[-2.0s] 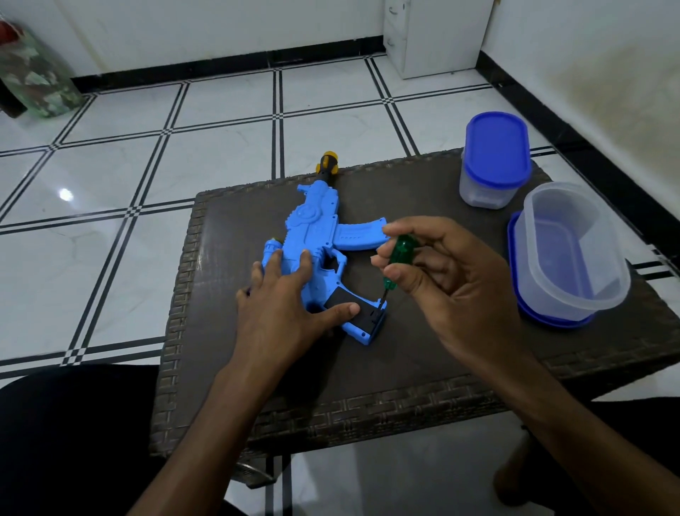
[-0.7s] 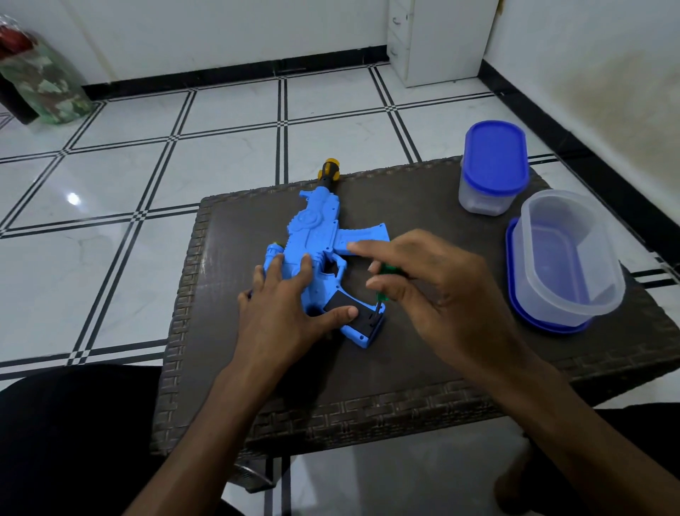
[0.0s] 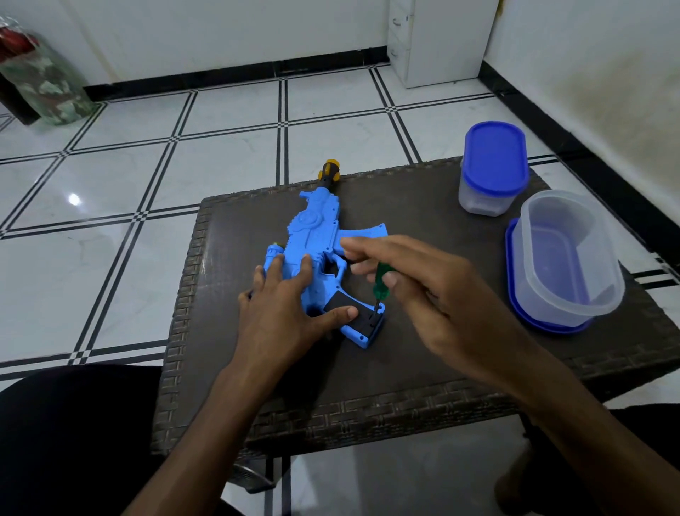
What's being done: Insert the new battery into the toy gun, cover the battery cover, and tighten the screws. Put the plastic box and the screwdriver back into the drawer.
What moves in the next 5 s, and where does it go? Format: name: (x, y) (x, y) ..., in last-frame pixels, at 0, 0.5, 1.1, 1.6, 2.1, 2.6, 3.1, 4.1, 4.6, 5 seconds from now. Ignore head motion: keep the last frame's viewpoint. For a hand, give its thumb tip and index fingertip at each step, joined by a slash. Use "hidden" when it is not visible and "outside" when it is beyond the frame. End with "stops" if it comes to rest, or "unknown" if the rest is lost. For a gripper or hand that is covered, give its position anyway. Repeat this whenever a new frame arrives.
green-handled screwdriver: (380, 289) (379, 289) (386, 285) (384, 282) (375, 282) (378, 294) (386, 300) (381, 272) (449, 271) (443, 294)
left hand: (356, 310)/(310, 254) (353, 311)/(309, 255) (357, 311)/(309, 255) (358, 312)/(310, 256) (354, 311)/(309, 255) (354, 311)/(309, 255) (322, 325)/(313, 254) (299, 313)/(315, 251) (285, 310)/(317, 252) (327, 274)/(353, 240)
right hand: (384, 274)/(348, 243) (376, 277)/(350, 236) (364, 281)/(344, 240) (371, 279)/(351, 236) (368, 278)/(348, 244) (371, 271)/(356, 265) (381, 283)/(373, 264) (382, 239)/(383, 226) (451, 283)/(464, 272) (432, 302)/(438, 295)

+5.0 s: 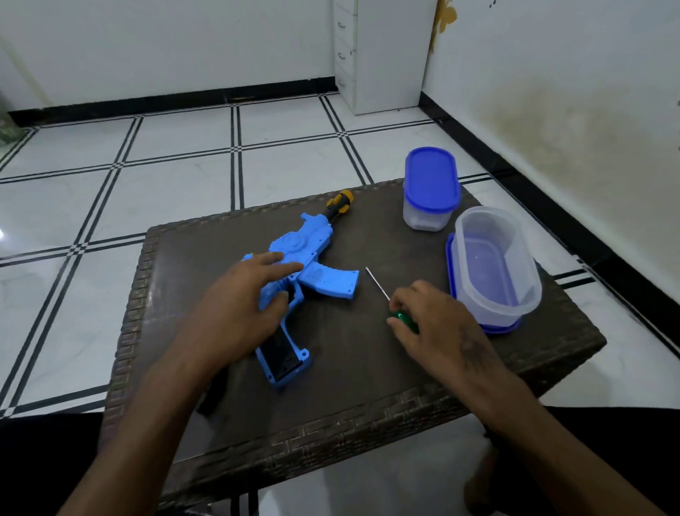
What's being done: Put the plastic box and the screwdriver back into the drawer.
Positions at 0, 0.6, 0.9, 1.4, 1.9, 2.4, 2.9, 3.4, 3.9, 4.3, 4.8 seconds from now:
blue toy gun: (276, 279) (267, 289) stops
green-handled screwdriver: (394, 305) (431, 305) stops
clear oval plastic box: (494, 269) (511, 266) (496, 258) (456, 273) (482, 280) (474, 293) (475, 297) (483, 291) (480, 291) (480, 289) (492, 294)
blue oval lid: (481, 284) (481, 284) (481, 284) (493, 283) (506, 271) (476, 253) (464, 267) (473, 275) (472, 280) (471, 279) (476, 273)
left hand: (281, 295)/(305, 261) (485, 246)/(462, 269) (449, 251)/(441, 262) (414, 261)/(404, 269) (449, 263)/(430, 277) (426, 237)/(428, 260) (433, 230)/(432, 229) (433, 223)/(433, 235) (434, 229)/(433, 233) (434, 225)/(432, 229) (461, 273)/(445, 284)
right hand: (384, 314)/(389, 307) (553, 246)/(545, 235) (504, 266)/(520, 258) (505, 270)/(506, 258) (486, 254)/(499, 258) (454, 271)/(465, 233) (443, 282)/(450, 244) (477, 211)/(473, 218) (460, 210)/(461, 227) (461, 207)/(462, 223) (492, 258)/(495, 280)

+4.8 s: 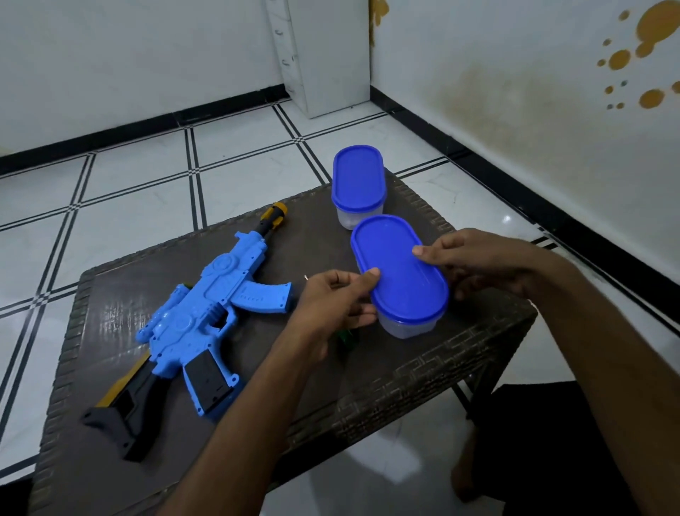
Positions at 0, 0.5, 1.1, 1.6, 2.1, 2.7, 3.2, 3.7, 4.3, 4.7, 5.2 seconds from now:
green-handled screwdriver: (343, 334) (343, 334) (343, 334) (335, 321) (333, 291) (253, 335) (159, 247) (173, 125) outside hidden hidden
clear oval plastic box: (399, 290) (400, 291) (401, 292) (400, 291) (400, 288) (335, 302) (255, 237) (253, 153) outside hidden hidden
blue oval lid: (398, 268) (400, 269) (400, 269) (400, 270) (401, 266) (333, 277) (252, 217) (256, 150) outside hidden outside
small plastic box with blue lid: (359, 186) (359, 186) (359, 186) (359, 186) (359, 186) (359, 186) (352, 185) (360, 190) outside hidden hidden
left hand: (379, 271)/(372, 284) (378, 270)/(370, 281) (405, 303)/(373, 289) (365, 298)/(335, 297) (319, 296)/(342, 287) (313, 256)/(313, 272) (226, 211)/(225, 232) (232, 133)/(228, 173) outside unknown
right hand: (409, 250)/(422, 270) (410, 249)/(423, 267) (430, 310)/(412, 242) (413, 264)/(435, 267) (408, 266)/(427, 276) (348, 275)/(363, 288) (349, 162)/(367, 160) (339, 162)/(369, 181) outside unknown

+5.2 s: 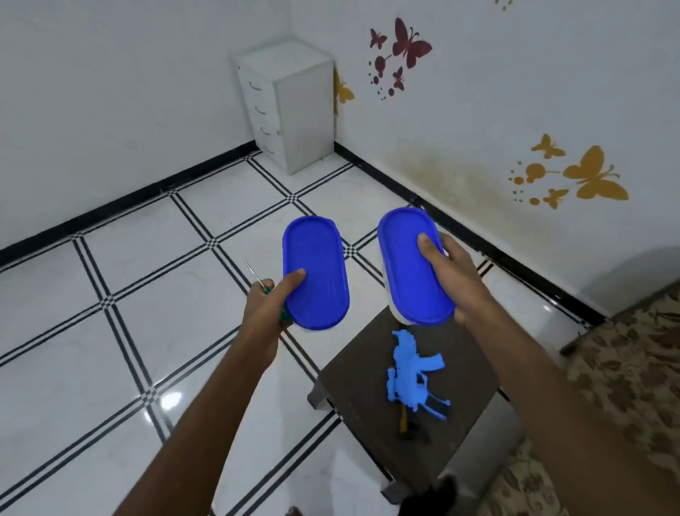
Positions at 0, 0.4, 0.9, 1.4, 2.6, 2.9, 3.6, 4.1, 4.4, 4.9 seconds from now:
green-handled screwdriver: (267, 290) (142, 269) (78, 162) (54, 86) (171, 44) (193, 67) (193, 75) (178, 71) (185, 61) (227, 75)
clear oval plastic box: (316, 280) (138, 245) (75, 110) (39, 33) (167, 9) (192, 38) (196, 48) (179, 42) (183, 31) (220, 54)
blue oval lid: (316, 272) (132, 235) (70, 101) (35, 24) (166, 4) (192, 34) (196, 44) (179, 39) (182, 27) (219, 51)
small plastic box with blue lid: (414, 266) (284, 219) (205, 124) (150, 63) (209, 54) (230, 80) (221, 86) (199, 83) (196, 63) (239, 72)
white drawer with metal handle: (256, 87) (256, 87) (256, 87) (256, 87) (256, 87) (256, 87) (244, 87) (224, 90) stops
left hand: (306, 272)/(291, 285) (168, 243)/(167, 259) (96, 134)/(100, 157) (66, 64)/(72, 79) (180, 36)/(176, 43) (200, 58)/(199, 70) (202, 72)/(198, 76) (184, 66)/(183, 74) (191, 56)/(188, 62) (231, 69)/(230, 75)
right hand: (422, 235)/(416, 236) (288, 185)/(292, 192) (206, 97)/(213, 109) (149, 42)/(160, 56) (217, 49)/(229, 58) (238, 77)/(251, 81) (230, 91)/(240, 94) (210, 93)/(220, 97) (212, 75)/(217, 79) (249, 78)/(251, 82)

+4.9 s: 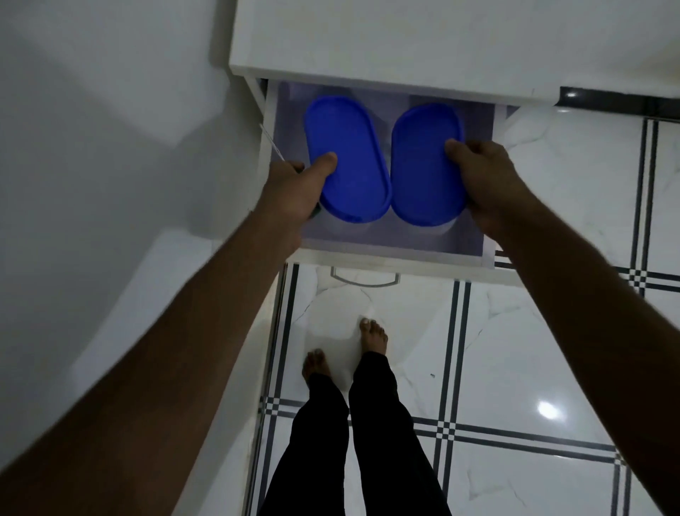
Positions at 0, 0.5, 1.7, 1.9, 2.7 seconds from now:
green-handled screwdriver: (289, 169) (310, 159) (316, 173) (319, 144) hidden
clear oval plastic box: (347, 166) (366, 165) (370, 139) (370, 139) hidden
blue oval lid: (347, 159) (367, 158) (372, 131) (372, 131) hidden
small plastic box with blue lid: (428, 165) (436, 166) (440, 136) (440, 136) hidden
white drawer with metal handle: (377, 253) (377, 253) (376, 239) (382, 205) (388, 110)
left hand: (334, 154)/(327, 172) (345, 165)/(327, 169) (322, 184)/(316, 210) (335, 246)/(341, 250) (334, 122)/(327, 104)
right hand: (447, 143)/(440, 147) (455, 163)/(463, 137) (380, 273)/(387, 262) (384, 244)/(387, 230) (410, 133)/(418, 124)

